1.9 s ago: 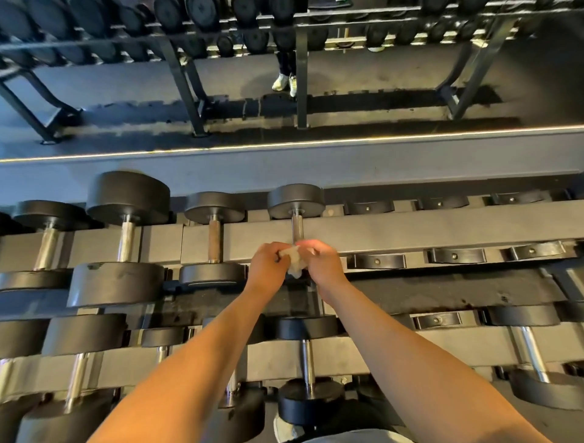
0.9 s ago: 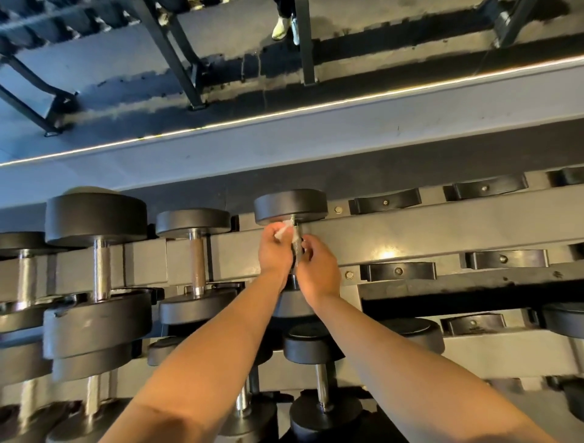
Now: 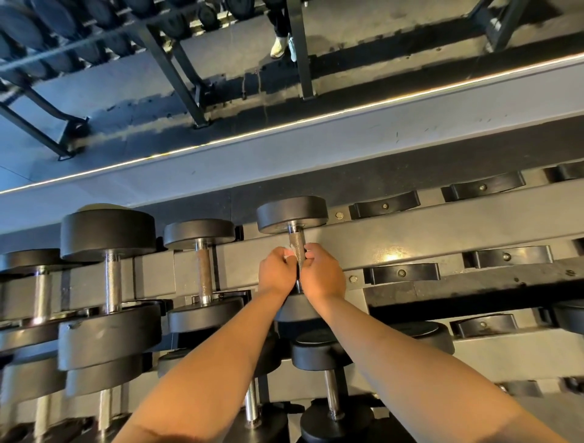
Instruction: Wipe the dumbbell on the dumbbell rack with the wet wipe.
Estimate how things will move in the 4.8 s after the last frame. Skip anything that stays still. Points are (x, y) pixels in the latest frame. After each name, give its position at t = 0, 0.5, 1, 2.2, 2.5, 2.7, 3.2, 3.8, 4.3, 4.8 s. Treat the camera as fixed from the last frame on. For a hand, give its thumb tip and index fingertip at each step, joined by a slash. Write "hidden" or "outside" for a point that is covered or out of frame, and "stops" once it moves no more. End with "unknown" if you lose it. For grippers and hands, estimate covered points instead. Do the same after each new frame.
white wet wipe: (289, 253) (288, 239) (288, 267) (289, 264) (299, 256) (295, 248) (294, 232) (307, 231) (304, 241) (301, 238)
left hand: (288, 256)/(294, 262) (288, 241)/(295, 238) (290, 279)/(295, 291) (293, 282)/(306, 287) (295, 264)/(295, 254) (299, 255)/(302, 249) (287, 259)/(292, 242) (285, 261)/(293, 244) stops
right hand: (307, 258)/(300, 250) (304, 260)/(297, 254) (309, 262)/(302, 249) (312, 260)/(305, 250) (313, 253)/(314, 243) (297, 253)/(298, 244) (290, 232)/(300, 229) (300, 233)/(307, 230) (297, 242)/(300, 239) (295, 239)/(299, 238)

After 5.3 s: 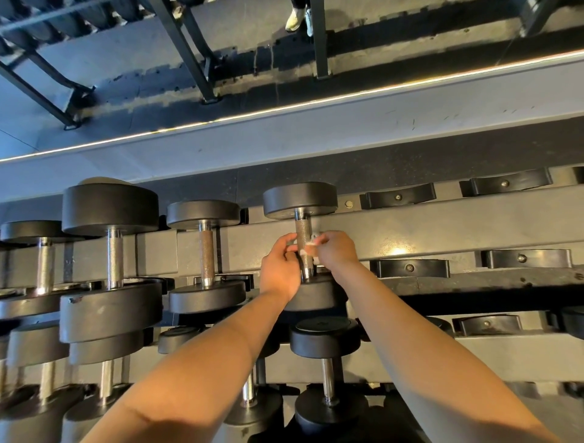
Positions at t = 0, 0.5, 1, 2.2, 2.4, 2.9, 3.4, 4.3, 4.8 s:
white wet wipe: (315, 240) (313, 248) (314, 245) (322, 246) (307, 259) (287, 256) (291, 218) hidden hidden
left hand: (289, 250)/(298, 234) (289, 250)/(298, 234) (287, 251)/(298, 236) (279, 266)/(285, 254) (278, 268)/(283, 252) (294, 264)/(292, 248) (290, 221)/(301, 231) (297, 265)/(296, 272) (294, 264)/(301, 268)
right hand: (309, 245)/(311, 241) (311, 256)/(309, 251) (317, 247)/(309, 244) (310, 249)/(320, 248) (297, 260)/(307, 265) (293, 235)/(285, 255) (309, 236)/(302, 247) (316, 241)/(307, 245) (316, 241)/(306, 245)

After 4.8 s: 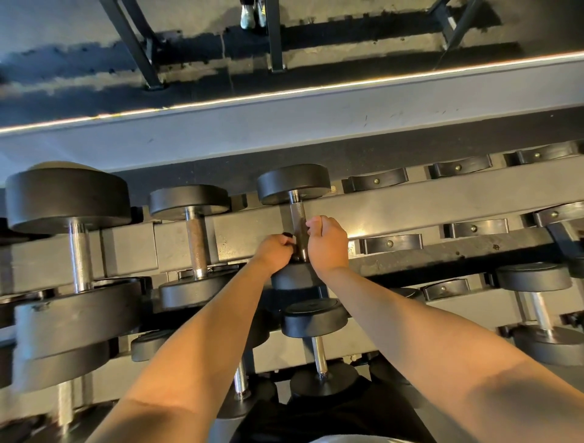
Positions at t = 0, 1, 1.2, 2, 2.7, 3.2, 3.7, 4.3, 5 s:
white wet wipe: hidden hidden hidden (311, 239) (306, 210) hidden hidden (321, 250) (361, 384)
left hand: (292, 246)/(297, 250) (302, 237)/(290, 221) (304, 238)/(295, 221) (294, 235)/(296, 217) (295, 234)/(295, 216) (282, 235)/(283, 219) (278, 245)/(283, 228) (299, 256)/(301, 244) (348, 398)/(350, 397)
right hand: (317, 220)/(305, 226) (308, 244)/(303, 247) (314, 242)/(310, 241) (320, 233)/(313, 230) (315, 214)/(312, 206) (315, 243)/(310, 241) (305, 243)/(306, 243) (318, 253)/(316, 245) (362, 376)/(361, 363)

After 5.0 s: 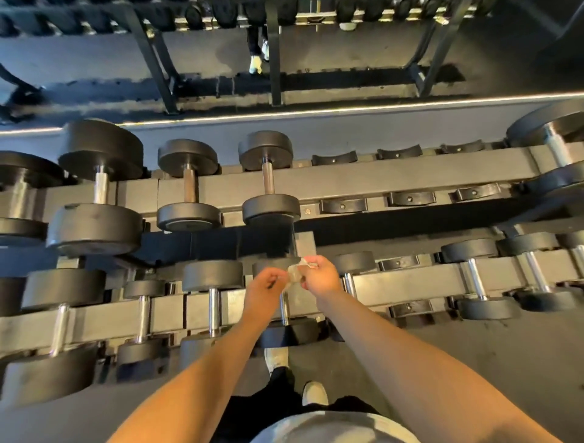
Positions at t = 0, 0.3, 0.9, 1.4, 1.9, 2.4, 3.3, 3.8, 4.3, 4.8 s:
white wet wipe: (297, 271) (293, 305) (277, 327) (269, 336) (265, 321) (260, 319) (248, 335) (250, 323) (257, 333) (279, 327)
left hand: (286, 277)/(288, 278) (277, 311)/(283, 318) (267, 323)/(270, 323) (256, 330)/(269, 319) (260, 321)/(262, 321) (250, 312)/(241, 313) (252, 315)/(256, 308) (237, 319)/(245, 308) (251, 320)/(255, 308) (276, 329)/(277, 332)
right hand: (300, 268)/(300, 260) (311, 290)/(309, 293) (284, 303)/(284, 308) (281, 303)/(277, 307) (277, 307)/(276, 308) (279, 304)/(280, 309) (256, 319)/(243, 321) (256, 335)/(263, 306) (265, 319)/(269, 313) (289, 323)/(284, 315)

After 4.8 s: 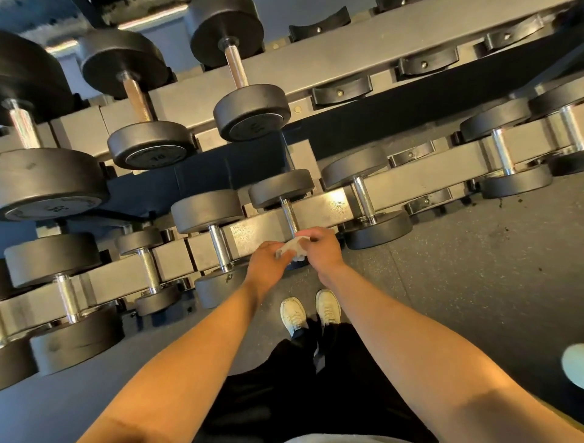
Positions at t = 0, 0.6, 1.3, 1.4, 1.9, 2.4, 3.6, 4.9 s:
white wet wipe: (293, 248) (288, 223) (285, 205) (285, 206) (290, 227) (296, 231) (296, 226) (288, 209)
left hand: (291, 251)/(292, 254) (287, 229)/(286, 223) (282, 207)/(286, 207) (280, 209)/(284, 206) (280, 228)/(287, 224) (289, 232)/(296, 232) (292, 232)/(297, 229) (282, 228)/(280, 214)
right hand: (303, 242)/(295, 235) (294, 226)/(293, 223) (304, 221)/(298, 217) (303, 222)/(298, 218) (304, 226)/(297, 226) (304, 223)/(298, 225) (303, 224)/(303, 219) (287, 202)/(288, 200)

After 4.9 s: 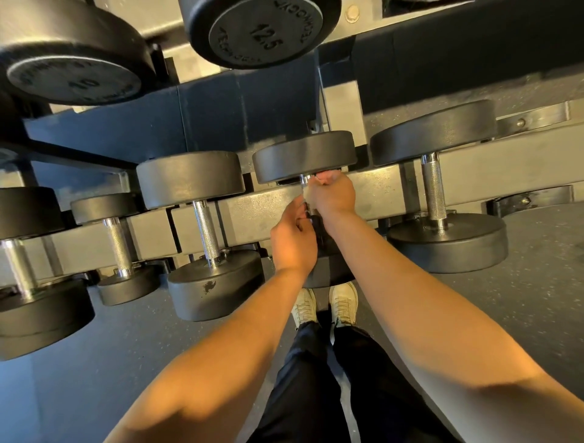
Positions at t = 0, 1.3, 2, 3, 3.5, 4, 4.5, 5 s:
white wet wipe: (311, 190) (300, 223) (294, 183) (314, 236) (314, 233) (303, 185) (309, 223) (313, 218)
left hand: (297, 221)/(298, 198) (302, 235)/(300, 218) (297, 187)/(303, 196) (311, 241)/(309, 240) (305, 236)/(307, 244) (299, 188)/(308, 197) (312, 230)/(310, 239) (312, 228)/(308, 205)
right hand: (311, 179)/(313, 177) (306, 212)/(299, 218) (321, 217)/(316, 209) (337, 231)/(324, 217) (334, 224)/(327, 211) (337, 223)/(332, 205) (337, 225)/(326, 215) (320, 223)/(322, 217)

